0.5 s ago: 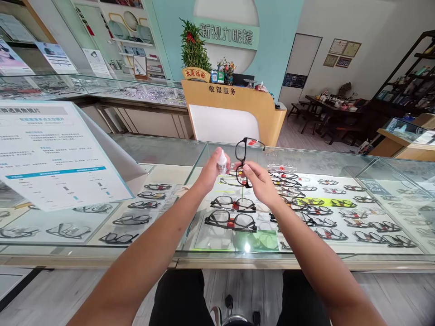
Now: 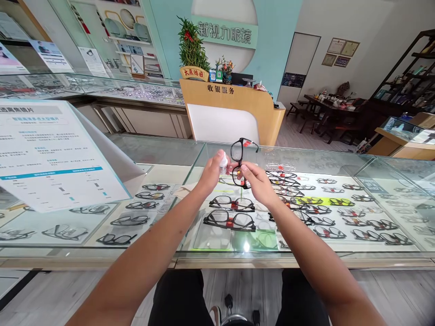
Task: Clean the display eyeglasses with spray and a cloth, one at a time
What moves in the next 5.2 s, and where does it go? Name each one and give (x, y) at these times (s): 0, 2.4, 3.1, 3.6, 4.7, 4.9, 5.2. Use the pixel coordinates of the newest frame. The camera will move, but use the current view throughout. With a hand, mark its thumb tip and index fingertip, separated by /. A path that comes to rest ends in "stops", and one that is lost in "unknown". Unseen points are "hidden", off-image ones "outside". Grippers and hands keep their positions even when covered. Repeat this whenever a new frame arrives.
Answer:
black-framed eyeglasses with red tag: (240, 163) (253, 155) (243, 162) (240, 165) stops
beige cleaning cloth: (182, 191) (195, 189) (225, 159) (234, 157) stops
right hand: (241, 165)/(231, 170) (256, 153)/(243, 158) (243, 161)/(233, 169) (239, 165)/(235, 174) stops

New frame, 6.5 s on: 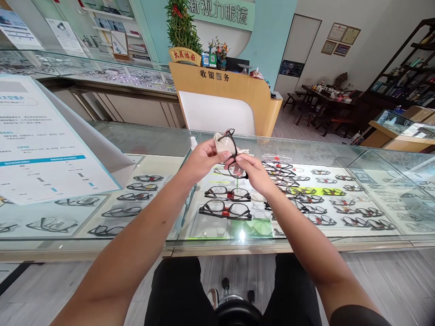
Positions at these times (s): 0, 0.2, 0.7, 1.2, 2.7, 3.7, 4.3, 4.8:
left hand: (233, 154)/(229, 152) (235, 154)/(230, 151) (236, 153)/(231, 148) (234, 150)/(227, 149) (226, 141)/(212, 140) (231, 142)/(227, 156) (238, 152)/(231, 154) (236, 153)/(234, 149)

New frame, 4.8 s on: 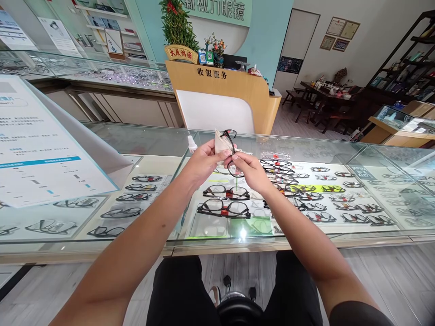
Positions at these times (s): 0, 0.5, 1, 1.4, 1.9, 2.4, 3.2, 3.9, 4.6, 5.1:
black-framed eyeglasses with red tag: (232, 154) (233, 153) (232, 155) (231, 157) (232, 155) (235, 154) (233, 156) (246, 144) (243, 145) (239, 148)
beige cleaning cloth: (222, 144) (223, 145) (222, 144) (220, 145) (222, 145) (224, 144) (223, 145) (211, 146) (231, 157) (231, 158)
left hand: (233, 152)/(231, 147) (233, 150)/(229, 156) (225, 143)/(228, 144) (230, 149)/(225, 149) (236, 153)/(229, 150) (231, 147)/(232, 145) (236, 152)/(231, 151) (214, 134)/(213, 139) (232, 149)/(237, 153) (237, 152)/(233, 164)
right hand: (230, 155)/(227, 167) (232, 154)/(229, 167) (229, 156)/(227, 171) (228, 161)/(227, 174) (231, 155)/(228, 169) (236, 152)/(230, 166) (232, 156)/(228, 170) (248, 143)/(239, 155) (242, 146)/(233, 151) (236, 149)/(228, 157)

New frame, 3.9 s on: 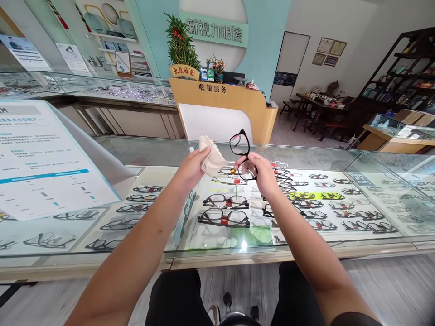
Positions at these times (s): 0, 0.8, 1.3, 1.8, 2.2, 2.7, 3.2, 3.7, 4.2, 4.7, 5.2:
black-framed eyeglasses with red tag: (245, 155) (241, 156) (237, 159) (240, 158) (243, 158) (243, 158) (238, 160) (239, 158) (252, 151) (251, 152) (244, 164)
beige cleaning cloth: (212, 157) (230, 167) (230, 168) (233, 169) (235, 169) (234, 168) (227, 164) (227, 163) (219, 161) (198, 181) (198, 181)
left hand: (214, 146)/(214, 150) (232, 160)/(236, 163) (236, 162)/(233, 174) unknown
right hand: (246, 154)/(237, 165) (241, 157)/(232, 161) (235, 160)/(228, 167) (237, 160)/(235, 171) (242, 156)/(235, 160) (242, 156)/(235, 160) (237, 160)/(238, 181) (239, 158)/(237, 177) (252, 151)/(244, 157) (255, 152)/(245, 159) (248, 163)/(245, 177)

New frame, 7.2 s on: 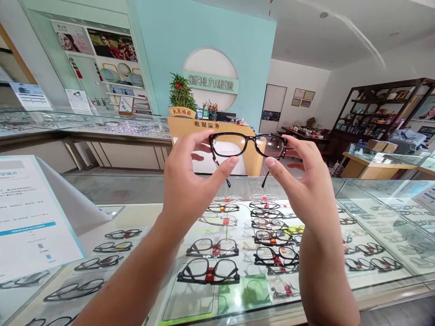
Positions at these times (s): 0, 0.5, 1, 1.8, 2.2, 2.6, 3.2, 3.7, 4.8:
left hand: (233, 158)/(215, 133) (234, 157)/(218, 130) (238, 158)/(218, 130) (238, 161)/(218, 132) (237, 160)/(222, 131) (239, 163)/(221, 135) (245, 164)/(222, 140) (247, 166)/(223, 139) (222, 153)/(214, 129)
right hand: (267, 161)/(276, 137) (264, 161)/(265, 145) (263, 160)/(262, 152) (264, 160)/(268, 154) (264, 161)/(275, 144) (264, 162)/(275, 145) (266, 160)/(268, 156) (265, 160)/(267, 157) (254, 160)/(265, 139)

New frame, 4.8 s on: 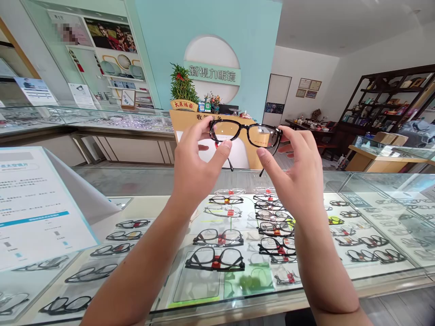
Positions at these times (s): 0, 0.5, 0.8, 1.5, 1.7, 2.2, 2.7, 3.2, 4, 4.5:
black-framed eyeglasses with red tag: (245, 132) (244, 132) (245, 130) (247, 132) (245, 129) (248, 133) (250, 135) (252, 136) (248, 141) (249, 150)
left hand: (226, 143)/(218, 119) (233, 142)/(217, 116) (236, 145)/(214, 116) (243, 151)/(211, 115) (240, 149)/(208, 111) (242, 149)/(218, 111) (245, 152)/(212, 111) (247, 154)/(219, 114) (246, 151)/(220, 115) (249, 159)/(235, 121)
right hand: (260, 150)/(271, 129) (259, 152)/(273, 125) (264, 149)/(274, 122) (270, 143)/(275, 118) (278, 143)/(284, 109) (296, 134)/(290, 131) (300, 133)/(290, 131) (302, 135)/(290, 125) (288, 142)/(277, 131) (259, 154)/(255, 156)

